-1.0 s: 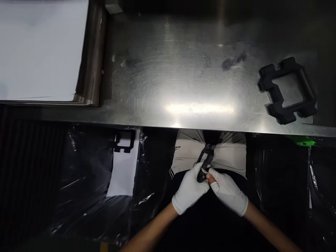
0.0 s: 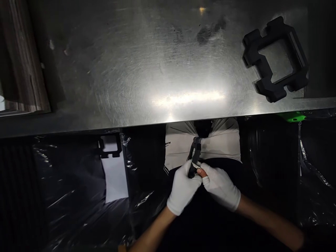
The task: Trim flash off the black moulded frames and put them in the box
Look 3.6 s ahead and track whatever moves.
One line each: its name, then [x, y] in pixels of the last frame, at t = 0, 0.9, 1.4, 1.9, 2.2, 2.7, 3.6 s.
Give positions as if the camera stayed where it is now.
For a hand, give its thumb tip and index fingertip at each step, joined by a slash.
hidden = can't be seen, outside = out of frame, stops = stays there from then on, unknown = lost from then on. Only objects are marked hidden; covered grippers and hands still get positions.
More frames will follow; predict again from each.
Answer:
black moulded plastic frame: [195, 157] [182, 144] [181, 151] [178, 152] [178, 154] [178, 156] [192, 97]
slim metal trimming knife: [200, 168] [202, 160] [195, 175] [191, 172] [191, 173] [193, 171] [243, 97]
left hand: [148, 178]/[148, 175] [120, 165]/[130, 160] [145, 179]/[139, 179] [147, 179]/[138, 182] [146, 179]/[137, 184] [146, 177]/[137, 184] [95, 80]/[105, 118]
right hand: [147, 175]/[145, 177] [136, 164]/[137, 160] [150, 182]/[156, 187] [149, 181]/[155, 187] [148, 181]/[155, 188] [149, 180]/[154, 186] [144, 105]/[143, 101]

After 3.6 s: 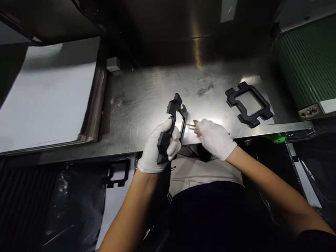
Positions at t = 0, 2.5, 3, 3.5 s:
black moulded plastic frame: [173, 128] [109, 170] [98, 172] [84, 174]
white paper sheet: [50, 94] [50, 94] [50, 94] outside
left hand: [119, 123]/[123, 142] [71, 221]/[67, 228] unknown
right hand: [146, 134]/[146, 131] [149, 163]/[151, 159] [64, 158]/[74, 152] [13, 141]/[11, 140]

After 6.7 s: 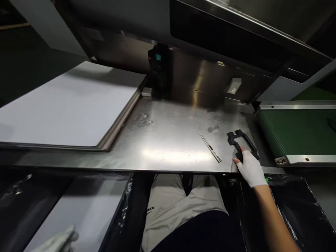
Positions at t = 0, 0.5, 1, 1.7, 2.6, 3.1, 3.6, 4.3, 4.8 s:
black moulded plastic frame: [243, 146] [185, 162] [169, 204] [173, 195] [173, 196] [173, 197] [173, 198] [173, 196] [173, 199]
slim metal trimming knife: [211, 149] [211, 149] [196, 138] [178, 204] [180, 209] [180, 209] [179, 209] [180, 206] [188, 207]
right hand: [185, 162]/[187, 154] [150, 201]/[155, 169] [161, 151]/[160, 150] [137, 228]/[139, 235] [135, 234]/[139, 241] [135, 233]/[137, 239] [134, 233]/[138, 242] [136, 228]/[138, 238] [149, 229]/[158, 245]

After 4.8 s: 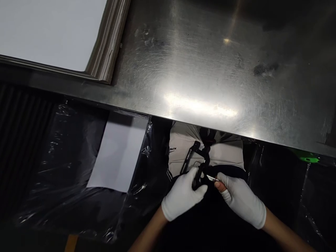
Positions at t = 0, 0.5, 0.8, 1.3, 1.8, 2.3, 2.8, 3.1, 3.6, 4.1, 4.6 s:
black moulded plastic frame: [195, 165] [192, 165] [192, 167] [192, 168] [210, 154] [241, 127] [237, 122] [240, 122] [244, 127] [230, 128] [215, 130]
slim metal trimming knife: [215, 180] [210, 184] [211, 186] [214, 187] [278, 184] [271, 145] [247, 126] [244, 132] [241, 137] [255, 125] [288, 110]
left hand: [154, 190]/[151, 182] [152, 187]/[147, 186] [151, 186]/[145, 189] [153, 186]/[145, 190] unknown
right hand: [163, 186]/[168, 196] [158, 189]/[163, 195] [158, 189]/[163, 196] [159, 187]/[164, 198] [197, 174]/[196, 188] [192, 121]/[187, 107] [192, 117]/[180, 110] [186, 120]/[177, 116] [185, 124]/[176, 120] [202, 122]/[188, 118] [204, 101]/[196, 89]

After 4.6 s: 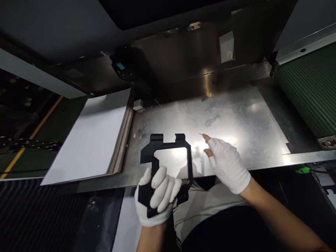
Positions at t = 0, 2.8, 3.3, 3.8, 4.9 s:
slim metal trimming knife: [206, 138] [285, 179] stops
black moulded plastic frame: hidden hidden outside outside [326, 151]
right hand: [153, 152]/[148, 144] outside outside [272, 53]/[272, 50] [231, 192]/[220, 193]

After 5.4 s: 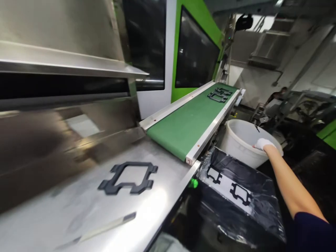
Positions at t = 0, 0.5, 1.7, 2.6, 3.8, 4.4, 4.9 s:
slim metal trimming knife: [100, 230] [116, 183] outside [110, 251] outside outside outside
black moulded plastic frame: hidden hidden [139, 248] outside outside stops

